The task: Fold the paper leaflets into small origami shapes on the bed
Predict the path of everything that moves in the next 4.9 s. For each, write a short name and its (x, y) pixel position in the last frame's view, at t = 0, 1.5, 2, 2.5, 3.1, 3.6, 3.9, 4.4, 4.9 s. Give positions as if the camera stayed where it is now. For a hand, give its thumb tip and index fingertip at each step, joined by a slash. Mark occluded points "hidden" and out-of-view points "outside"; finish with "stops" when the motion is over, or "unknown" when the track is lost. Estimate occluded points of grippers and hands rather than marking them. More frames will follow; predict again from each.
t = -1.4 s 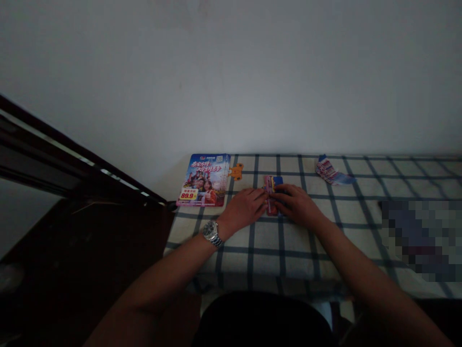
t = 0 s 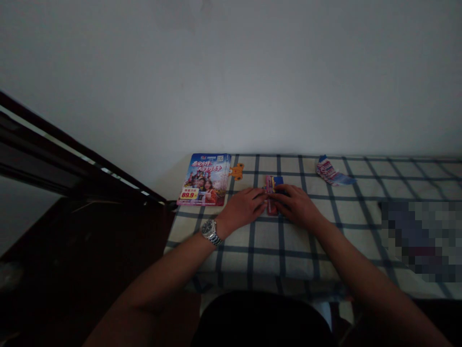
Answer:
right hand: (276, 204)/(269, 196) (279, 202)/(273, 198) (279, 195)/(276, 194) (277, 193)/(276, 194) (275, 179)/(275, 183) (275, 175)/(274, 177) (279, 187)/(279, 188) (277, 191)/(277, 193) (278, 197)/(277, 194)

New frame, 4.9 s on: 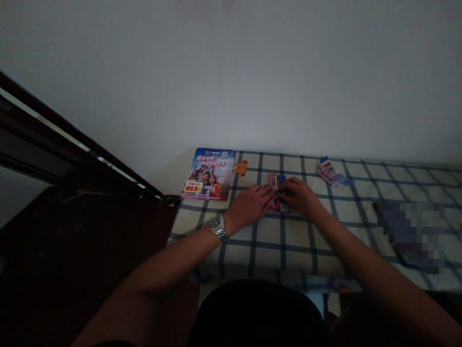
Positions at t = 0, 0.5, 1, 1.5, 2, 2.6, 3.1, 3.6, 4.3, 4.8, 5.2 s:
left hand: (273, 202)/(276, 193) (273, 203)/(277, 192) (272, 203)/(276, 194) (272, 201)/(275, 191) (270, 203)/(273, 189) (267, 206)/(271, 193) (268, 203)/(270, 195) (259, 199)/(263, 193) (259, 186)/(259, 175) (260, 191)/(264, 182) (268, 212)/(275, 200)
right hand: (280, 194)/(279, 192) (279, 207)/(275, 193) (279, 209)/(276, 193) (279, 209)/(274, 195) (281, 203)/(274, 193) (280, 205)/(273, 194) (282, 201)/(274, 197) (284, 200)/(278, 195) (288, 191)/(285, 186) (283, 191)/(283, 184) (283, 191)/(281, 181)

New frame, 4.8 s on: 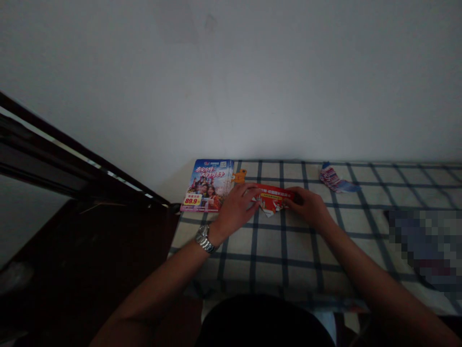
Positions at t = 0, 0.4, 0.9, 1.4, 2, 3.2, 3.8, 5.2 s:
left hand: (259, 202)/(263, 193) (268, 224)/(276, 211) (270, 228)/(279, 214) (266, 217)/(270, 202) (273, 212)/(272, 197) (266, 214)/(269, 202) (267, 211)/(268, 203) (269, 211)/(272, 202)
right hand: (284, 201)/(284, 193) (284, 200)/(282, 190) (284, 203)/(279, 199) (282, 205)/(277, 201) (278, 213)/(272, 209) (277, 214)/(272, 209) (279, 207)/(274, 205) (279, 199)/(276, 193)

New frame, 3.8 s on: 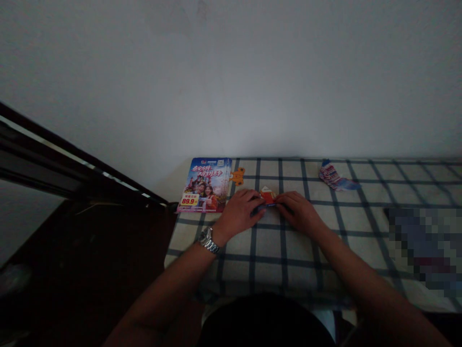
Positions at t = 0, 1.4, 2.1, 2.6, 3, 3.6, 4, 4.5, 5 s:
left hand: (266, 211)/(267, 203) (268, 211)/(271, 202) (270, 219)/(271, 213) (271, 219)/(274, 211) (272, 222)/(275, 211) (270, 221)/(274, 211) (269, 220)/(273, 212) (262, 218)/(274, 212) (264, 218)/(274, 211)
right hand: (278, 207)/(273, 204) (278, 198)/(275, 193) (280, 212)/(273, 206) (280, 212)/(272, 206) (280, 210)/(272, 205) (278, 207)/(270, 195) stops

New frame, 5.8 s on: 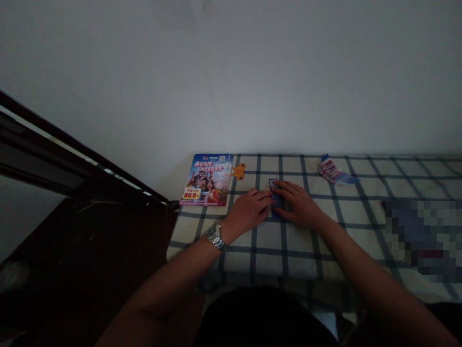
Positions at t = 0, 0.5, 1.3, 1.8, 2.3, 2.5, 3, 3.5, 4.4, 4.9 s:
right hand: (277, 209)/(271, 191) (277, 209)/(271, 190) (278, 209)/(271, 190) (277, 209)/(271, 190) (278, 204)/(271, 190) (280, 198)/(271, 189) (280, 195)/(271, 189) (280, 191)/(277, 189) (281, 193)/(279, 193) (279, 183)/(279, 185)

